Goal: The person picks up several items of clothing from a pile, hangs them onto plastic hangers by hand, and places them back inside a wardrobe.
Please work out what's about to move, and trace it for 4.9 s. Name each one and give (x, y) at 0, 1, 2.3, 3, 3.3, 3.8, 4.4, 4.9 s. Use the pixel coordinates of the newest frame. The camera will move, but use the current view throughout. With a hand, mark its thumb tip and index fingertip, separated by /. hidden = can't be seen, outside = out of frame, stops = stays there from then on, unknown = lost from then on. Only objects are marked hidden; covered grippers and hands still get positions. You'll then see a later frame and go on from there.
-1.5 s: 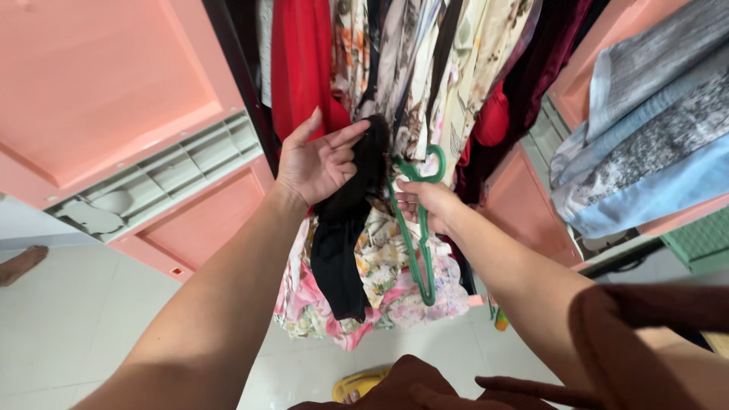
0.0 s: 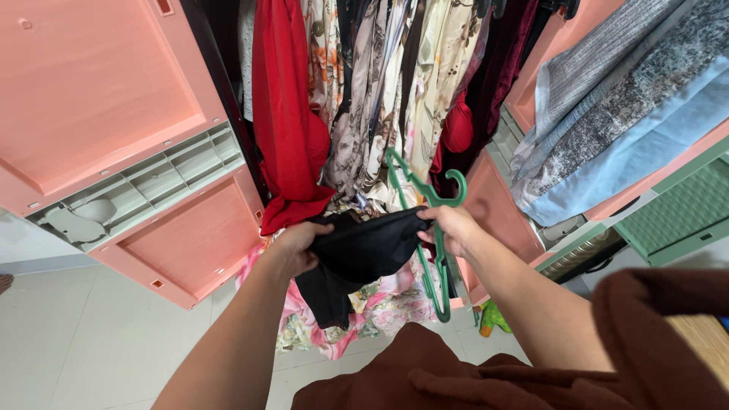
black dress with red and gold patterned top: (353, 253) (344, 206) (344, 192) (354, 200) (363, 200) (375, 227) (443, 238) (466, 205)
green plastic hanger: (427, 228) (415, 202) (415, 207) (403, 225) (384, 258) hidden hidden hidden
left hand: (336, 229)/(328, 235) (321, 124)/(332, 111) (316, 60)/(319, 55) (321, 41)/(327, 33) (361, 57)/(369, 43) (373, 147)/(382, 138) (460, 218)/(474, 208) (387, 209)/(400, 211)
right hand: (421, 213)/(420, 211) (426, 190)/(414, 194) (415, 209)/(403, 197) (395, 219)/(393, 200) (368, 206)/(369, 202) unknown

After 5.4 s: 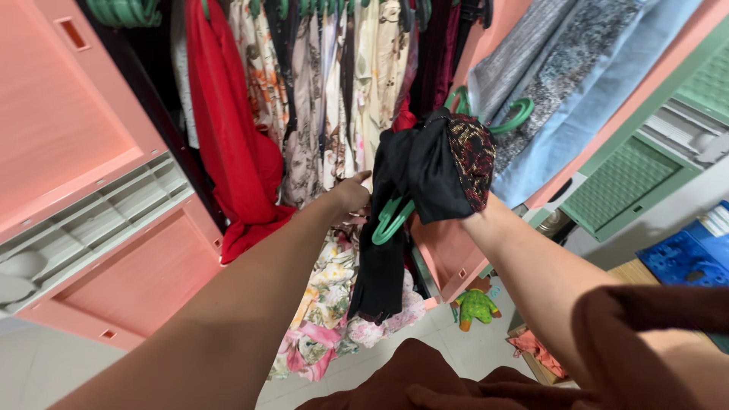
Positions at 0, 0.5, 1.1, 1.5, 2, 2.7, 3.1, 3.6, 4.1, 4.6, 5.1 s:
black dress with red and gold patterned top: (427, 184) (439, 164) (425, 177) (415, 183) (401, 188) (401, 181) (404, 203) (433, 202) (433, 175) (411, 174) (394, 171)
green plastic hanger: hidden hidden (463, 142) (453, 157) (435, 163) (423, 150) (449, 121) (499, 99) (505, 63) (488, 65) (471, 65)
left hand: (368, 199)/(370, 174) (389, 203)/(391, 189) (363, 164)/(368, 174) (364, 120)/(365, 129) (347, 104)/(340, 118) (351, 25)/(340, 48) (368, 118)/(374, 128) (408, 190)/(416, 200) (383, 191)/(383, 187) (365, 140)/(368, 146) (363, 86)/(371, 98)

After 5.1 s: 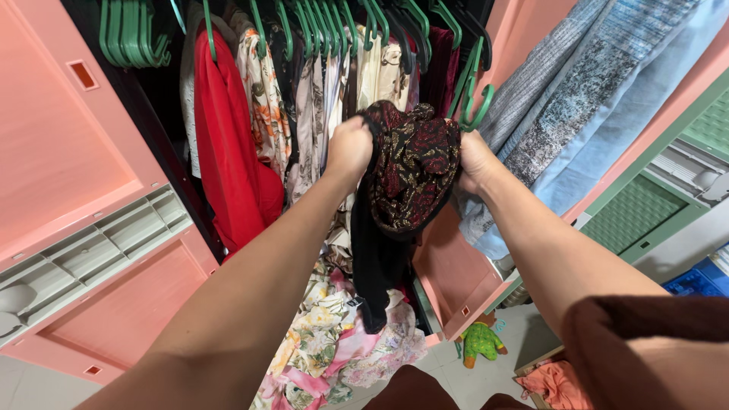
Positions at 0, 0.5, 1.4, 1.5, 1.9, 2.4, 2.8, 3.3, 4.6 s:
black dress with red and gold patterned top: (393, 205) (370, 201) (312, 220) (315, 229) (319, 248) (336, 240) (344, 234) (339, 228) (341, 243)
green plastic hanger: (465, 108) (449, 112) (418, 105) (411, 111) (401, 133) (404, 123) (393, 104) (391, 91) (365, 176)
left hand: (364, 126)/(372, 137) (326, 85)/(334, 93) (207, 17)/(226, 13) (196, 35)/(211, 29) (202, 102)/(223, 106) (287, 151)/(262, 136) (322, 209)/(297, 170) (313, 247)/(306, 223) (310, 179)/(310, 168)
right hand: (436, 123)/(431, 129) (425, 134)/(421, 140) (398, 137)/(377, 122) (386, 147)/(372, 140) (380, 138)/(369, 134) (398, 102)/(372, 85) (384, 101)/(354, 78) (392, 95)/(356, 76) (374, 150)/(355, 153)

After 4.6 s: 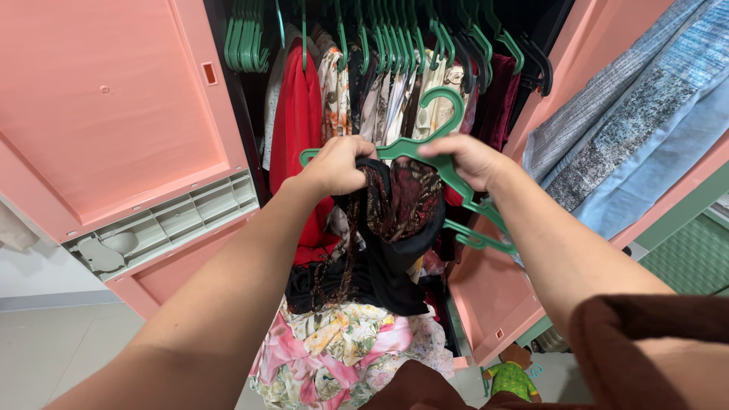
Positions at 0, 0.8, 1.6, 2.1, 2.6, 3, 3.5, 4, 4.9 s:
black dress with red and gold patterned top: (387, 233) (390, 243) (383, 217) (359, 206) (311, 249) (319, 245) (331, 210) (352, 207) (351, 224)
green plastic hanger: (416, 177) (424, 192) (419, 210) (387, 205) (373, 156) (367, 132) (387, 89) (400, 128) (405, 111)
left hand: (368, 173)/(369, 164) (388, 170)/(379, 153) (403, 204)/(369, 169) (370, 179)/(353, 172) (351, 136)/(333, 126) (343, 135)/(316, 111) (340, 188)/(312, 178) (362, 79)/(381, 85) (258, 117)/(248, 119)
right hand: (428, 154)/(409, 156) (397, 199)/(393, 176) (461, 74)/(441, 70) (528, 119)/(517, 111) (422, 159)/(411, 176) (394, 131)/(395, 148) (423, 96)/(421, 116) (429, 127)/(427, 143) (440, 115)/(439, 131)

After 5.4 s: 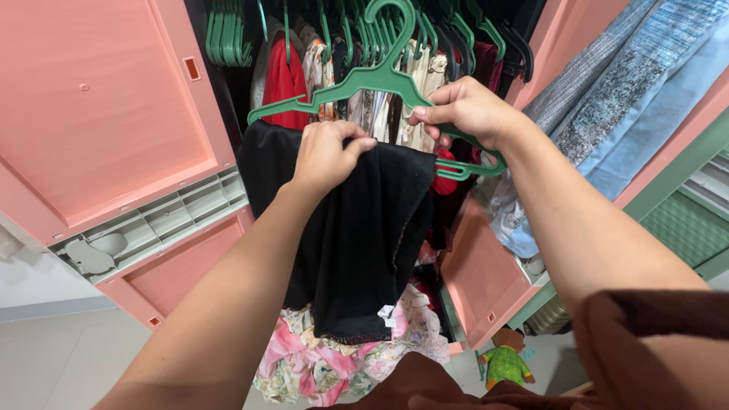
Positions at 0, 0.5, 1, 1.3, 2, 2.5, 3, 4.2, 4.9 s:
black dress with red and gold patterned top: (347, 228) (337, 233) (342, 228) (341, 207) (313, 183) (315, 193) (312, 201) (319, 225) (320, 223)
green plastic hanger: (376, 105) (372, 112) (377, 101) (378, 80) (363, 49) (367, 59) (361, 90) (347, 117) (344, 115)
left hand: (373, 141)/(364, 137) (349, 126)/(336, 130) (352, 134)/(342, 123) (334, 199)/(321, 192) (376, 263)/(362, 295) (357, 261)/(361, 254) (374, 200)/(369, 191) (354, 163)/(350, 148) (362, 160)/(353, 145)
right hand: (416, 113)/(412, 123) (410, 118)/(409, 129) (414, 109)/(412, 119) (420, 87)/(416, 96) (413, 43)/(410, 57) (417, 66)/(413, 78) (403, 105)/(403, 115) (382, 141)/(387, 140) (381, 151)/(383, 139)

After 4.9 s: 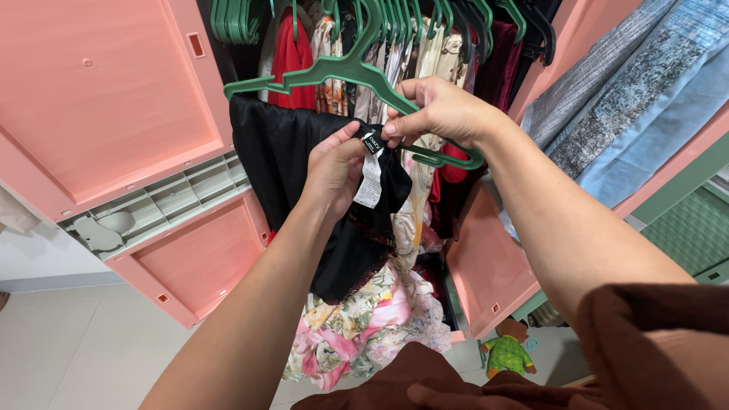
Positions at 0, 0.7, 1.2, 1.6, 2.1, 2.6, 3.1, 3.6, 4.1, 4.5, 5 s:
black dress with red and gold patterned top: (325, 205) (322, 201) (320, 201) (322, 203) (322, 206) (326, 200) (335, 199) (333, 197) (335, 206) (332, 222) (330, 201)
green plastic hanger: (351, 91) (348, 91) (346, 91) (348, 88) (348, 87) (349, 90) (359, 83) (362, 80) (360, 82) (353, 84) (342, 43)
left hand: (369, 141)/(360, 124) (380, 137)/(367, 121) (359, 141)/(364, 118) (355, 147)/(365, 119) (368, 137)/(373, 120) (394, 133)/(383, 140) (368, 123)/(367, 128) (373, 144)/(371, 147) (305, 87)/(290, 93) (324, 82)/(310, 78) (315, 43)/(294, 42)
right hand: (389, 131)/(392, 118) (384, 132)/(389, 118) (396, 128)/(391, 115) (399, 124)/(391, 112) (397, 123)/(391, 112) (405, 123)/(394, 116) (406, 129)/(399, 111) (403, 125)/(399, 113) (409, 84)/(416, 100) (411, 92)/(415, 90) (386, 127)/(391, 128)

